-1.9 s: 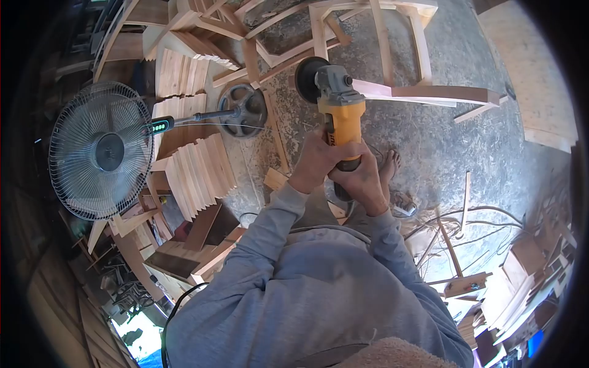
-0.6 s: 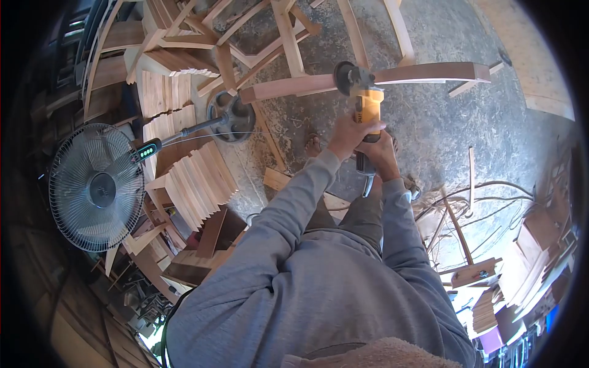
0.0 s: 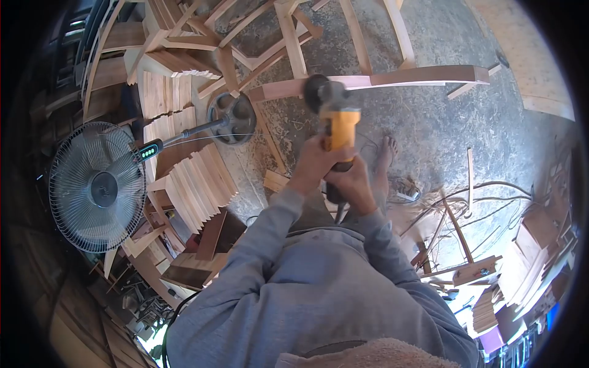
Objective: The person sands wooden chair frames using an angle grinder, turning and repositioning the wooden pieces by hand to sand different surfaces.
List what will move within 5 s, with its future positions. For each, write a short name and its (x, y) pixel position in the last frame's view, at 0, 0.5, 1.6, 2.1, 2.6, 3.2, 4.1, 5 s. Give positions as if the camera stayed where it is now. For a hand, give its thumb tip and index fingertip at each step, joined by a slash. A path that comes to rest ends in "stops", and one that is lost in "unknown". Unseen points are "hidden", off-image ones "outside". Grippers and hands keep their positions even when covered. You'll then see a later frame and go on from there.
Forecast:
yellow angle grinder: (338, 123) (303, 128) (366, 115) (378, 105) (341, 121) (379, 134) (376, 100) (403, 105)
left hand: (353, 152)/(345, 142) (325, 154)/(321, 139) (380, 138)/(373, 127) (390, 125)/(385, 119) (353, 148)/(346, 136) (379, 186)/(390, 160) (395, 118)/(397, 109) (421, 127)/(429, 123)
right hand: (322, 172)/(328, 154) (301, 178)/(313, 143) (355, 155)/(361, 141) (365, 139)/(370, 130) (326, 170)/(333, 157) (359, 193)/(381, 174) (390, 147)/(392, 123) (413, 160)/(421, 133)

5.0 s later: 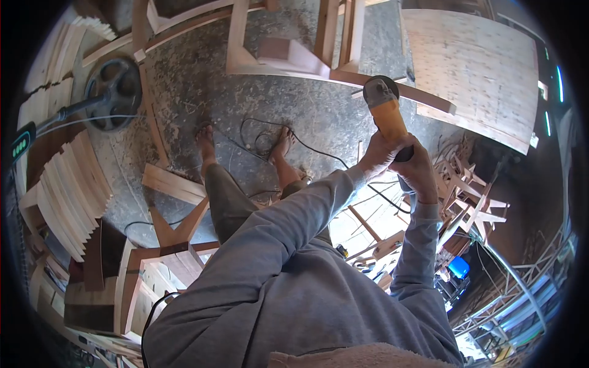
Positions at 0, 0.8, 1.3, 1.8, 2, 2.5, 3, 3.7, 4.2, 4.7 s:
yellow angle grinder: (387, 113) (452, 145) (382, 108) (353, 92) (352, 92) (360, 117) (351, 92) (379, 113) (429, 136) (465, 155)
left hand: (411, 140)/(407, 134) (470, 180)/(461, 165) (406, 133)/(403, 129) (377, 110)/(375, 108) (377, 110)/(375, 108) (384, 137)/(382, 132) (373, 109)/(370, 106) (403, 136)/(400, 133) (451, 167)/(443, 159) (480, 192)/(470, 173)
right hand: (389, 164)/(396, 141) (441, 194)/(452, 178) (383, 157)/(394, 134) (361, 138)/(366, 117) (360, 138)/(366, 118) (366, 162)/(377, 137) (357, 136)/(363, 116) (381, 162)/(391, 140) (423, 185)/(434, 162) (449, 201)/(460, 186)

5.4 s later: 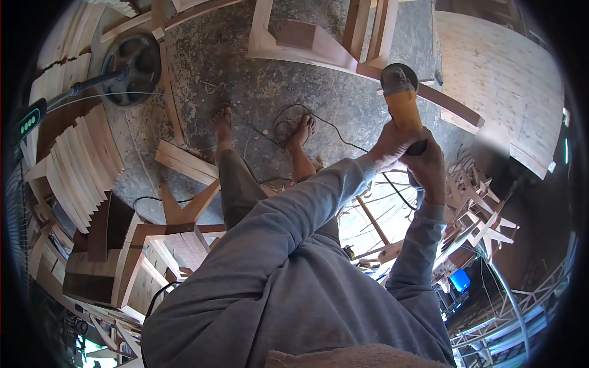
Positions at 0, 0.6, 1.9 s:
yellow angle grinder: (402, 104) (376, 91) (443, 140)
left hand: (425, 134)/(420, 127) (398, 113)/(397, 111) (463, 176)/(458, 168)
right hand: (398, 154)/(411, 129) (380, 140)/(388, 120) (434, 192)/(449, 167)

